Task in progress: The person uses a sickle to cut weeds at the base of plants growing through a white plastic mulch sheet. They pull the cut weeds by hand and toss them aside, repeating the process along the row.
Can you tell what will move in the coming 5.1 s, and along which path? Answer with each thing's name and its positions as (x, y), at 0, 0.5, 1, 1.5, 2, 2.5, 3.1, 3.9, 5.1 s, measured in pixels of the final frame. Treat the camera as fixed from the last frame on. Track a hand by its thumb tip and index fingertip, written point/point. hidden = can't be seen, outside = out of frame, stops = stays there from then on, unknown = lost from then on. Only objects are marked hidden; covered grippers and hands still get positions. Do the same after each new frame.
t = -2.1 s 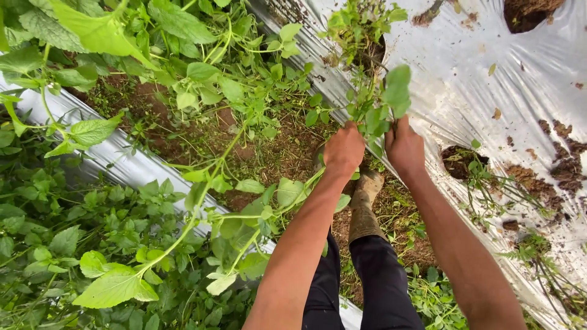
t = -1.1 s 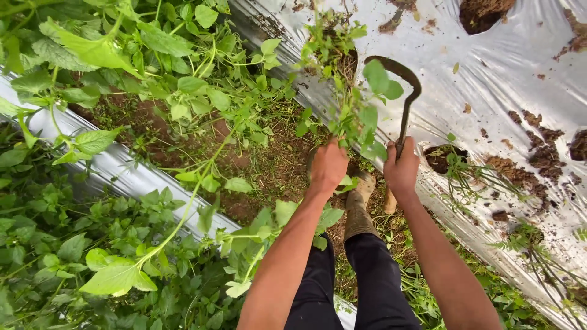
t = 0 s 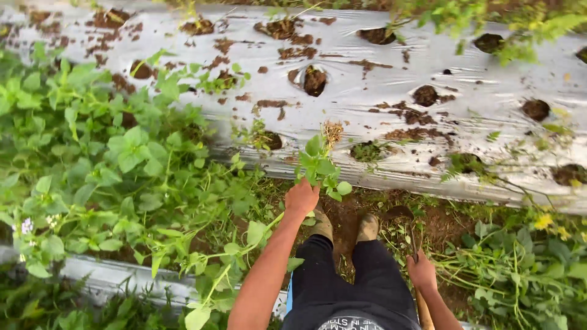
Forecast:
sickle with wooden handle: (414, 243) outside outside outside outside (531, 316) (404, 250) (304, 177) (271, 176)
tall leafy weed with roots: (307, 183) (353, 200) (444, 224) (522, 300) (548, 279) (548, 279) hidden hidden hidden
left hand: (319, 185)/(305, 178) (428, 239)/(437, 231) outside outside (458, 285)/(452, 279) (357, 298)/(356, 297) (295, 312)/(299, 304) (260, 210)/(249, 195) (257, 205)/(240, 206)
right hand: (408, 258)/(415, 266) outside outside outside outside (521, 327)/outside (409, 265)/(414, 270) (312, 185)/(315, 186) (277, 185)/(276, 185)

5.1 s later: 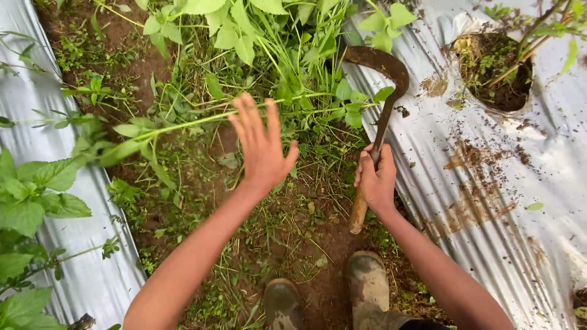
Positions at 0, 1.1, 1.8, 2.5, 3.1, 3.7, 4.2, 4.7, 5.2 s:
sickle with wooden handle: (382, 126) (385, 161) (388, 164) (388, 165) (378, 163) (408, 164) (378, 167) (394, 163) (375, 160)
bunch of long grassy weeds: (289, 64) (280, 69) (276, 80) (275, 81) (276, 84) (276, 86) (274, 89) (272, 88) (219, 125)
left hand: (291, 136)/(272, 95) (321, 107)/(317, 98) (324, 119)/(319, 121) (323, 122)/(319, 123) (324, 127)/(318, 130) (324, 128)/(318, 130) (323, 129)/(318, 132) (322, 131)/(317, 135) (261, 164)/(255, 166)
right hand: (367, 152)/(363, 150) (369, 185)/(368, 186) (366, 185)/(370, 187) (366, 188)/(369, 193) (367, 186)/(367, 192) (378, 186)/(374, 191) (368, 190)/(368, 192) (375, 190)/(374, 195) (360, 184)/(360, 190)

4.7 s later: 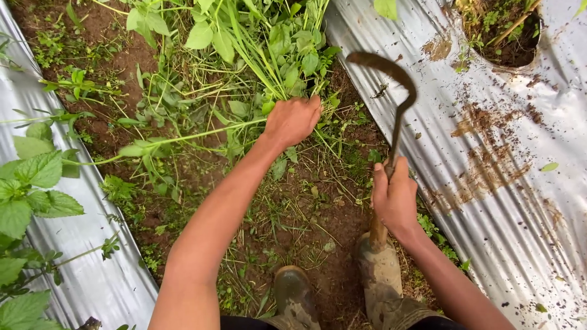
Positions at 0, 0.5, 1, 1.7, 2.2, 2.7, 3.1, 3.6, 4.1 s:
sickle with wooden handle: (395, 138) (376, 136) (372, 129) (339, 78) (373, 116) (403, 130) (396, 134) (372, 143) (381, 138)
bunch of long grassy weeds: (262, 69) (210, 114) (184, 120) stops
left hand: (318, 111)/(312, 117) (257, 152)/(251, 155) (278, 127)/(283, 96) (319, 100)/(328, 68) (312, 98)/(307, 85) (312, 96)/(310, 97) (310, 100)/(309, 100) (309, 101)/(308, 102) (308, 105)/(306, 104)
right hand: (378, 167)/(377, 173) (362, 162)/(362, 169) (359, 155)/(359, 160) (336, 97)/(340, 98) (360, 145)/(360, 149) (369, 158)/(368, 161) (364, 163)/(363, 166) (361, 169)/(358, 169) (361, 167)/(360, 173)

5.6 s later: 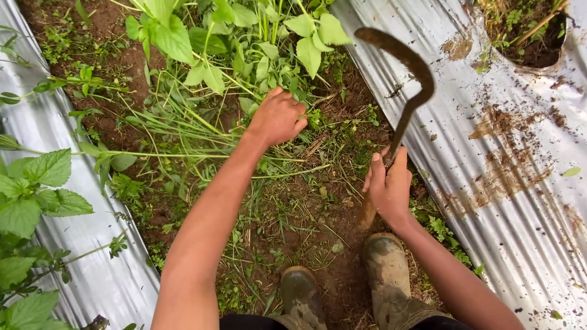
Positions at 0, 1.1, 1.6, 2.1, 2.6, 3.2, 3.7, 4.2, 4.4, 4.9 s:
sickle with wooden handle: (404, 124) (392, 150) (417, 153) (401, 169) (389, 135) (387, 120) (372, 134) (371, 156) (381, 129) (382, 99)
bunch of broad-leaved weeds: (261, 60) (255, 79) (255, 83) (256, 83) (189, 93) (196, 73) stops
left hand: (310, 115)/(298, 119) (312, 143)/(312, 123) (304, 136)/(301, 135) (305, 136)/(297, 143) (229, 160)/(229, 147) (339, 110)/(325, 69) (327, 103)/(325, 94) (309, 106)/(308, 105) (290, 123)/(288, 113) (319, 83)/(337, 62)
right hand: (374, 159)/(373, 160) (372, 183)/(370, 184) (382, 187)/(380, 188) (381, 195)/(378, 195) (375, 169)/(374, 168) (374, 149)/(372, 147) (367, 157)/(364, 155) (364, 176)/(362, 181) (369, 158)/(368, 158) (369, 130)/(368, 129)

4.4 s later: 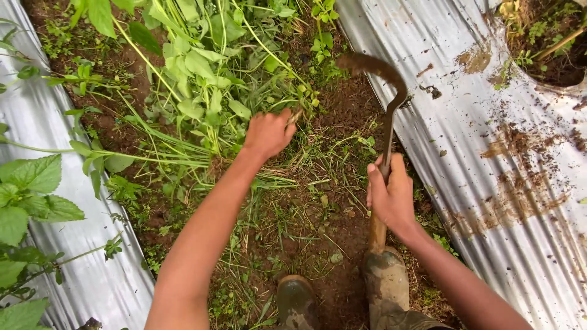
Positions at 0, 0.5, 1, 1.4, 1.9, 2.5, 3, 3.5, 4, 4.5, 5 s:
sickle with wooden handle: (388, 139) (390, 108) (373, 111) (370, 119) (385, 112) (370, 120) (375, 110) (371, 168) (386, 99) (387, 93) (378, 103)
left hand: (294, 127)/(292, 116) (325, 87)/(344, 66) (314, 74)/(307, 73) (314, 79)/(310, 85) (305, 88)/(303, 93) (307, 91)/(304, 95) (306, 103)/(305, 109) (296, 128)/(291, 133) (323, 68)/(336, 34) (313, 62)/(303, 63) (321, 68)/(315, 77)
right hand: (373, 169)/(372, 169) (375, 141)/(374, 139) (364, 136)/(362, 136) (360, 143)/(359, 145) (368, 143)/(369, 146) (358, 146)/(358, 149) (357, 143)/(357, 144) (365, 188)/(363, 192) (371, 134)/(371, 128) (371, 126)/(370, 120) (369, 126)/(371, 125)

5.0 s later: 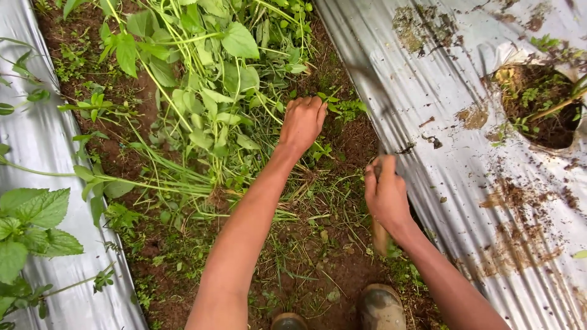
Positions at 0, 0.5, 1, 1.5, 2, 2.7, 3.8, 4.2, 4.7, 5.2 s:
sickle with wooden handle: (381, 147) (375, 145) (380, 147) (365, 134) (359, 186) (369, 219) (378, 170) (390, 165) (362, 187) (377, 179)
left hand: (326, 108)/(319, 115) (326, 108)/(322, 115) (301, 129)/(296, 137) (283, 145)/(276, 149) (287, 148)/(301, 126) (316, 216)/(309, 155) (314, 149)/(312, 153) (314, 152)/(312, 158) stops
right hand: (371, 168)/(374, 166) (362, 169)/(368, 169) (368, 171)/(370, 175) (351, 161)/(347, 164) (353, 203)/(348, 209) (362, 234)/(359, 239) (365, 196)/(364, 198) (368, 196)/(366, 197) (361, 200)/(359, 201) (364, 203)/(363, 209)

